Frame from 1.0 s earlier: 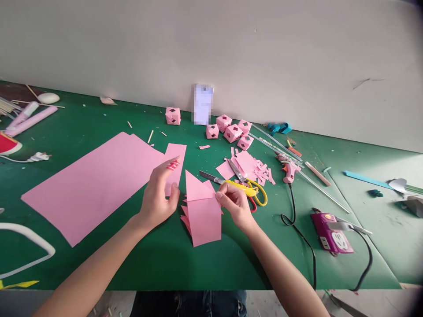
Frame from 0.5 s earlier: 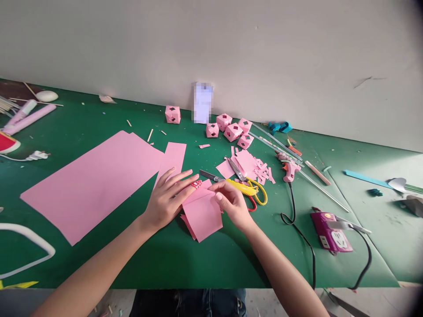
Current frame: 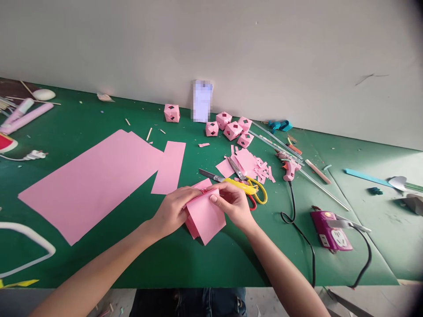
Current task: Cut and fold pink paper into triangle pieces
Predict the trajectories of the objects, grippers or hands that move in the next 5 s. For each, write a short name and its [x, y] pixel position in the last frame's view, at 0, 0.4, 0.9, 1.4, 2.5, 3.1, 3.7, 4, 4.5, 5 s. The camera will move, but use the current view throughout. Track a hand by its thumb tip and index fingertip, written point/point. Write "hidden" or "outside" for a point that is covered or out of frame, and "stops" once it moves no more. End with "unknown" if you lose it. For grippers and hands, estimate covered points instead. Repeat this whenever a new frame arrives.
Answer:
left hand: [194, 198]/[207, 193] [202, 201]/[203, 183] [202, 194]/[200, 180] [201, 192]/[199, 181] [199, 193]/[197, 180] [201, 196]/[200, 181] [201, 197]/[201, 182] [204, 199]/[204, 184] [205, 201]/[204, 184] [206, 202]/[200, 175]
right hand: [210, 198]/[209, 190] [213, 190]/[213, 190] [212, 185]/[210, 190] [211, 186]/[210, 190] [215, 186]/[211, 188] [213, 188]/[210, 191] [208, 191]/[207, 193] [208, 192]/[210, 197] [205, 194]/[207, 198] [201, 199]/[202, 200]

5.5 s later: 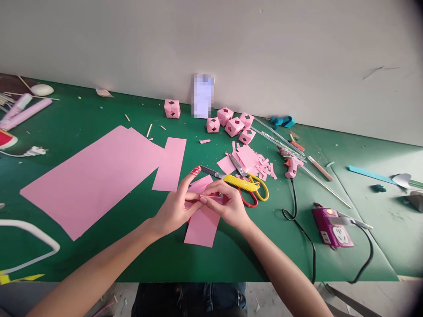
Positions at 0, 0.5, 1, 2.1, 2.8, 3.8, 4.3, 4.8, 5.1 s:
pink paper strip: [203, 222] [203, 211] [207, 200] [186, 190] [177, 180] [181, 189] [181, 190] stops
yellow utility knife: [230, 179] [230, 179] [230, 179] [230, 176] [210, 184] [219, 177] [220, 177] [222, 176] [219, 179]
left hand: [207, 199]/[200, 169] [201, 191]/[191, 166] [201, 198]/[194, 169] [179, 165]/[177, 177] [169, 158]/[168, 156] [191, 181]/[185, 168] [190, 182]/[182, 161] [185, 181]/[180, 160] [187, 185]/[182, 162]
right hand: [200, 198]/[201, 199] [226, 175]/[215, 177] [214, 188]/[208, 182] [229, 176]/[227, 172] [215, 185]/[210, 181] [225, 178]/[217, 173] [227, 178]/[217, 175] [231, 176]/[222, 175] [226, 180]/[217, 178]

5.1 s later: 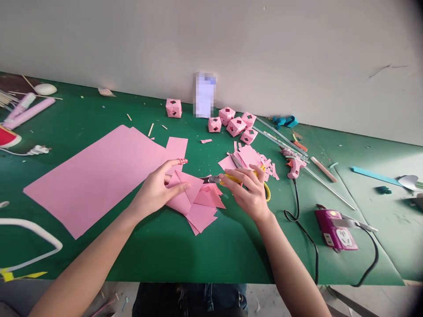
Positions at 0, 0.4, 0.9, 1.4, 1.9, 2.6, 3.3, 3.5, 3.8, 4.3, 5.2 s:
pink paper strip: [182, 193] [183, 193] [183, 196] [184, 195] [184, 197] [183, 192] [181, 184] [164, 172] [175, 176] [190, 180] [206, 194]
yellow utility knife: [221, 179] [219, 179] [217, 179] [219, 178] [251, 160] [242, 170] [244, 174] stops
folded pink paper triangle: hidden hidden hidden hidden hidden [196, 185] [211, 177] [205, 194] [205, 195] hidden hidden
left hand: [188, 185]/[183, 162] [189, 185]/[184, 163] [195, 187]/[187, 164] [195, 187]/[187, 164] [195, 188]/[190, 171] [195, 186]/[190, 163] [189, 175]/[180, 157] [163, 154]/[163, 151] [159, 151]/[166, 152] [174, 158]/[182, 156] [176, 170]/[197, 160]
right hand: [228, 180]/[218, 178] [227, 181]/[218, 179] [224, 182]/[219, 179] [227, 179]/[221, 177] [253, 169]/[253, 158] [239, 169]/[239, 165] [218, 179]/[217, 183] [210, 192]/[209, 194] [211, 186]/[209, 181] [206, 196]/[196, 195] [200, 199]/[215, 175]

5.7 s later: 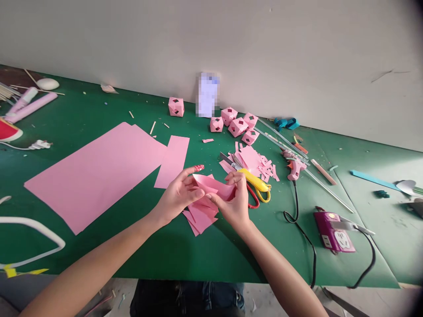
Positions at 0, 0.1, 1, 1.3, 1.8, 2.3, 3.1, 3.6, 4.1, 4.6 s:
pink paper strip: [213, 188] [211, 189] [206, 197] [205, 198] [204, 196] stops
left hand: [205, 189]/[203, 167] [206, 188]/[203, 173] [206, 191]/[199, 177] [205, 188]/[197, 175] [203, 185]/[194, 172] [204, 186]/[193, 172] [199, 182]/[191, 166] [196, 177]/[186, 162] [193, 174]/[184, 159] [192, 174]/[180, 159]
right hand: [207, 191]/[229, 187] [205, 193]/[226, 188] [205, 196]/[209, 204] [203, 199]/[207, 193] [202, 198]/[207, 196] [202, 197]/[206, 196] [208, 194]/[209, 197] stops

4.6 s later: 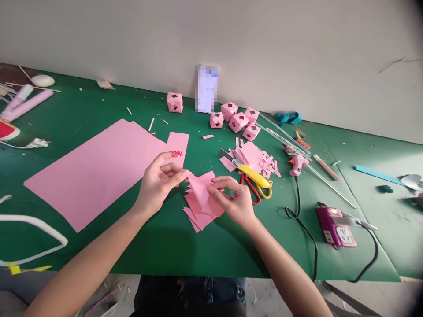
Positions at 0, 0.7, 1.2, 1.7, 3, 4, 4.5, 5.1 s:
left hand: [191, 170]/[180, 156] [193, 176]/[185, 153] [196, 178]/[187, 156] [197, 177]/[188, 158] [198, 181]/[191, 163] [204, 185]/[196, 166] [205, 183]/[195, 166] [207, 186]/[195, 166]
right hand: [209, 190]/[210, 193] [209, 188]/[210, 190] [206, 190]/[208, 189] [208, 189]/[208, 190] [210, 187]/[212, 188] [212, 185]/[212, 187] [211, 186]/[211, 187] [214, 182]/[214, 189]

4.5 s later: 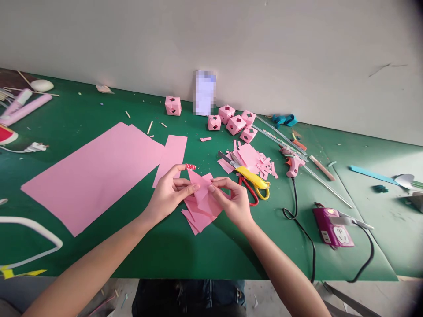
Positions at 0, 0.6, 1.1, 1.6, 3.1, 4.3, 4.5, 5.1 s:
pink paper strip: [204, 194] [206, 192] [209, 206] [204, 204] [203, 207] [205, 201] [206, 199] [203, 194]
left hand: [203, 185]/[193, 169] [205, 188]/[194, 169] [209, 201]/[205, 179] [206, 193]/[204, 190] [206, 193]/[201, 180] [206, 190]/[197, 177] [202, 187]/[195, 173] [199, 182]/[191, 167]
right hand: [209, 188]/[209, 189] [211, 184]/[212, 190] [210, 188]/[207, 183] [221, 176]/[218, 183] [209, 182]/[209, 192] [227, 169]/[223, 183] [229, 168]/[227, 184] [197, 199]/[205, 179]

